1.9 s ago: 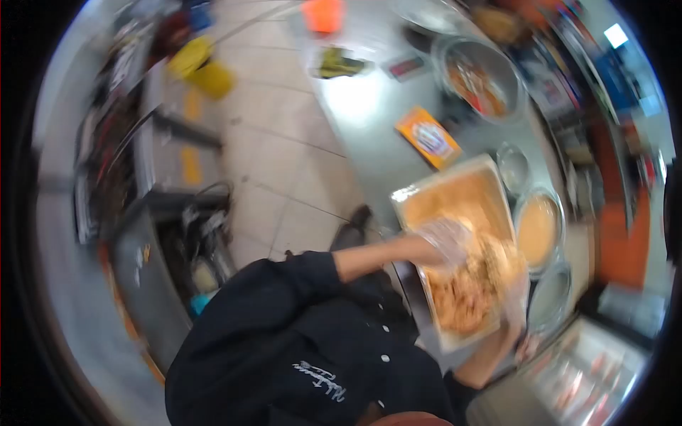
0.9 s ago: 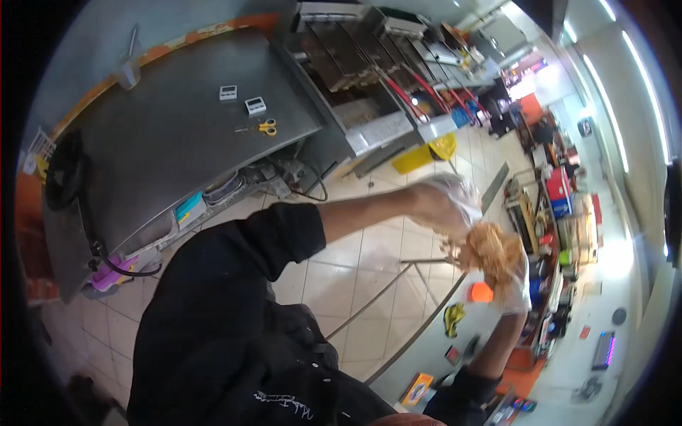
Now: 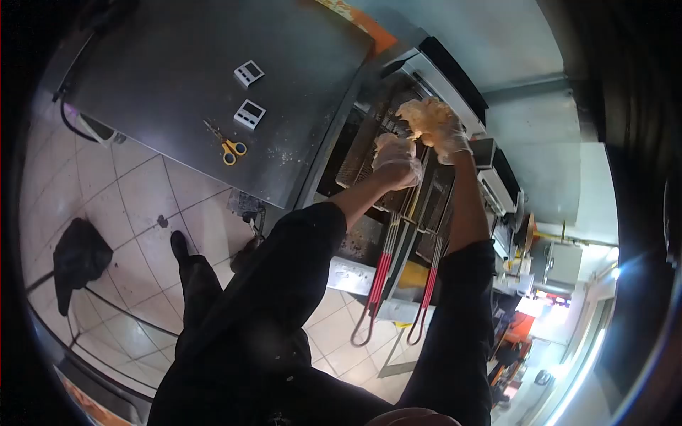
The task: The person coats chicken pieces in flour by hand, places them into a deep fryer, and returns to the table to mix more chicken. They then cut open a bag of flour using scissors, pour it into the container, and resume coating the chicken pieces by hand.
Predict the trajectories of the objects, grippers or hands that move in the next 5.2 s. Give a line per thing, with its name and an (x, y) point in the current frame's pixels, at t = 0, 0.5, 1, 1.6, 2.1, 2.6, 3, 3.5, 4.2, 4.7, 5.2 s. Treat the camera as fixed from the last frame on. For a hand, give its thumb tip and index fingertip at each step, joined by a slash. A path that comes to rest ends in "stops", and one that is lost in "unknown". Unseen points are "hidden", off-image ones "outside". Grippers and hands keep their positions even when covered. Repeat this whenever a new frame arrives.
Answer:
handful of floured chicken pieces: (424, 115) (394, 133) (434, 189) (434, 189) (386, 134) (375, 131) (372, 131) (372, 131) hidden hidden hidden
small handful of floured chicken: (388, 147) (368, 162) (358, 171) (358, 171) (358, 171) (358, 171) (358, 171) (358, 171) hidden hidden hidden
left hand: (409, 169)/(404, 169) (390, 184)/(383, 177) (427, 152)/(427, 166) (253, 210)/(251, 221) (190, 205)/(191, 211) (226, 215)/(230, 223) (272, 218)/(275, 227) (275, 334)/(265, 339) outside (130, 422)/(128, 416) (131, 424)/(122, 418)
right hand: (423, 117)/(426, 102) (398, 133)/(400, 118) (475, 222)/(471, 217) (427, 204)/(427, 202) (388, 124)/(390, 124) (379, 125)/(383, 115) (456, 164)/(454, 162) outside unknown

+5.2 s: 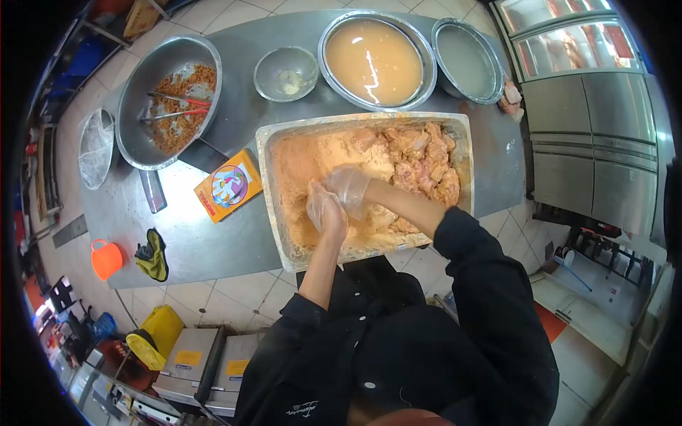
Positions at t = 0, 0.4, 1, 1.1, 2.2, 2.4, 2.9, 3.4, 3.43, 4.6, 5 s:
pile of floured chicken pieces: (418, 165) (411, 178) (405, 176) (408, 178) (396, 180) (403, 177) (390, 182) (388, 181) (386, 179) (388, 192) (380, 190)
left hand: (310, 182)/(330, 187) (369, 176)/(360, 186) (373, 170)/(369, 171) (376, 167)/(373, 166) (371, 149)/(349, 166) (374, 136)/(363, 156) (362, 164)/(352, 167) (321, 156)/(306, 164) (322, 154)/(307, 163) (337, 167)/(331, 161) (402, 172)/(387, 173)
right hand: (340, 193)/(335, 185) (438, 178)/(443, 163) (433, 183)/(441, 175) (435, 179)/(438, 173) (424, 162)/(425, 164) (419, 155)/(418, 156) (407, 175)/(413, 173) (433, 154)/(437, 149) (431, 154)/(436, 144) (366, 192)/(368, 180) (417, 184)/(420, 173)

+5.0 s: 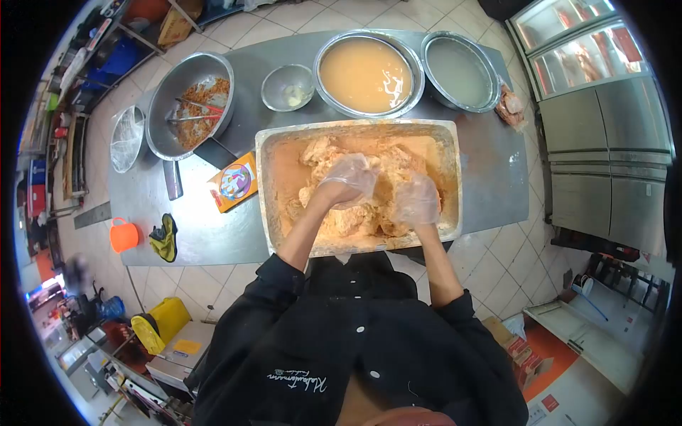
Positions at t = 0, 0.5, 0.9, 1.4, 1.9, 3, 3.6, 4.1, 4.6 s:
pile of floured chicken pieces: (360, 190) (369, 191) (361, 192) (362, 188) (364, 187) (374, 188) (404, 197) stops
left hand: (374, 170)/(363, 171) (316, 170)/(306, 186) (314, 160)/(319, 167) (332, 162)/(335, 166) (309, 151)/(309, 157) (360, 185)/(352, 184) (367, 161)/(375, 165) (350, 142)/(357, 143) (340, 153)/(363, 156)
right hand: (397, 185)/(401, 175) (414, 160)/(414, 156) (397, 166)/(391, 163) (393, 174)/(389, 165) (408, 156)/(412, 148) (403, 194)/(400, 189) (376, 196)/(377, 183) (365, 225)/(368, 200) (347, 178)/(346, 171)

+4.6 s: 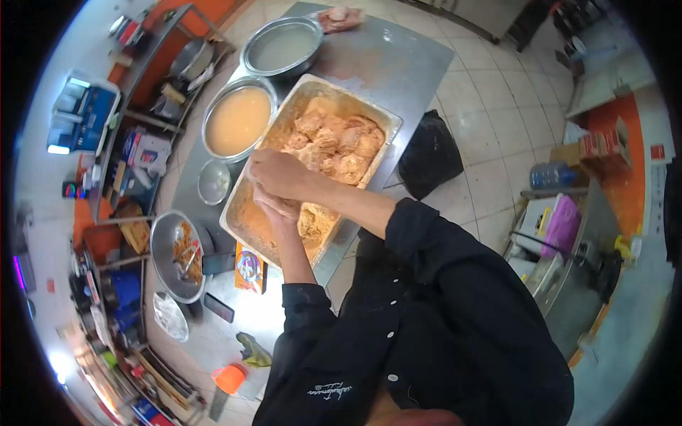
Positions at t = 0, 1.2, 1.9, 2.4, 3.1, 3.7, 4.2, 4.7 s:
black trash bag: (429, 155) (429, 155) (429, 155) (442, 142) (440, 147) (450, 156) stops
left hand: (255, 177)/(268, 162) (468, 97)/(470, 95) (447, 91)/(463, 91) (401, 138)/(396, 142) (436, 150)/(433, 149) (487, 189)/(484, 183) (557, 216)/(553, 213) (564, 218)/(558, 213)
right hand: (256, 183)/(255, 181) (465, 95)/(469, 87) (464, 104)/(465, 103) (421, 104)/(421, 103) (447, 142)/(447, 142) (532, 223)/(532, 222) (550, 238)/(544, 231) (552, 241)/(548, 242)

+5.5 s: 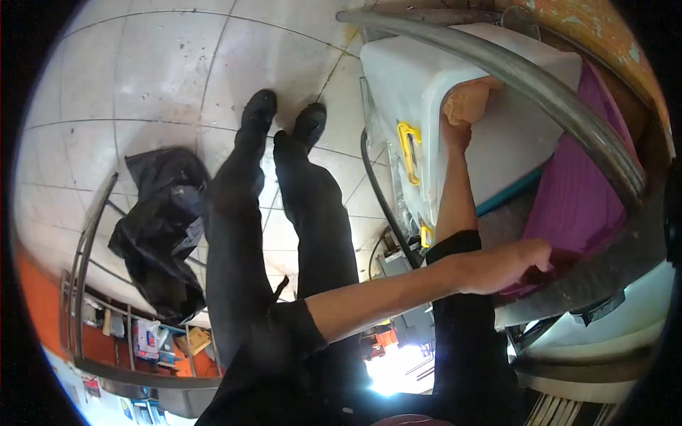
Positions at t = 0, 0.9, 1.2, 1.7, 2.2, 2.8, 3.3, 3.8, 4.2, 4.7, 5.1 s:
purple plastic lid: (570, 197) (481, 200) (453, 201) (448, 245) stops
clear bag of flour: (467, 102) (455, 176) (415, 258) (387, 382) (435, 380) (464, 352) (471, 354) (465, 353) (467, 355) (466, 357) (463, 359)
yellow-handled scissors: (449, 325) (449, 325) (449, 325) (449, 325) (449, 325) (449, 325) (449, 325) (449, 325) (449, 325) (445, 325) (455, 348)
left hand: (530, 274)/(534, 272) (541, 243)/(545, 237) (494, 191)/(486, 179) (372, 393)/(396, 383) (447, 375)/(450, 372) (474, 352)/(475, 349) (481, 352)/(482, 350) (470, 350)/(473, 349) (473, 353)/(474, 351) stops
right hand: (444, 110)/(462, 115) (450, 211)/(453, 205) (410, 294)/(426, 285) (380, 385)/(385, 379) (442, 384)/(443, 381) (461, 352)/(461, 350) (465, 354)/(466, 354) (464, 350)/(466, 347) (444, 327)/(449, 325) (440, 328)/(440, 325) (445, 352)/(451, 347)

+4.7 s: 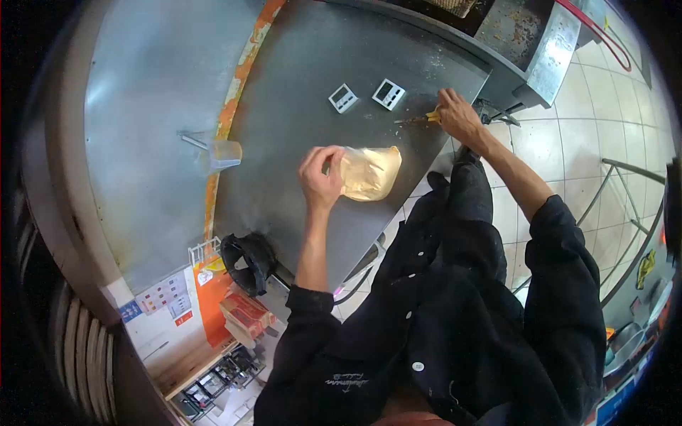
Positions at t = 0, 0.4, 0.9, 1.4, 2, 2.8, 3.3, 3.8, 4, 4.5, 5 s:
clear bag of flour: (369, 173) (379, 175) (382, 172) (380, 170) (382, 171) (383, 170) (378, 170) (379, 170) (378, 173) stops
yellow-handled scissors: (428, 117) (411, 135) (391, 138) (408, 128) (402, 137) (380, 143) (385, 134) (372, 147) (369, 153) (433, 72) (434, 79)
left hand: (354, 157)/(353, 155) (361, 150)/(359, 149) (362, 147)/(359, 145) (356, 148)/(353, 148) (364, 145)/(361, 144) (362, 141)/(359, 141) (344, 143)/(343, 145) (352, 143)/(348, 146) (347, 143)/(345, 144) (322, 149)/(324, 145) (332, 153)/(335, 152)
right hand: (443, 115)/(443, 109) (440, 137)/(430, 113) (414, 129)/(405, 117) (435, 125)/(419, 101) (433, 140)/(422, 114) (406, 138)/(398, 126) (412, 132)/(401, 114) (397, 144)/(389, 130) (389, 141)/(383, 132) (448, 82)/(438, 60) (431, 109)/(434, 108)

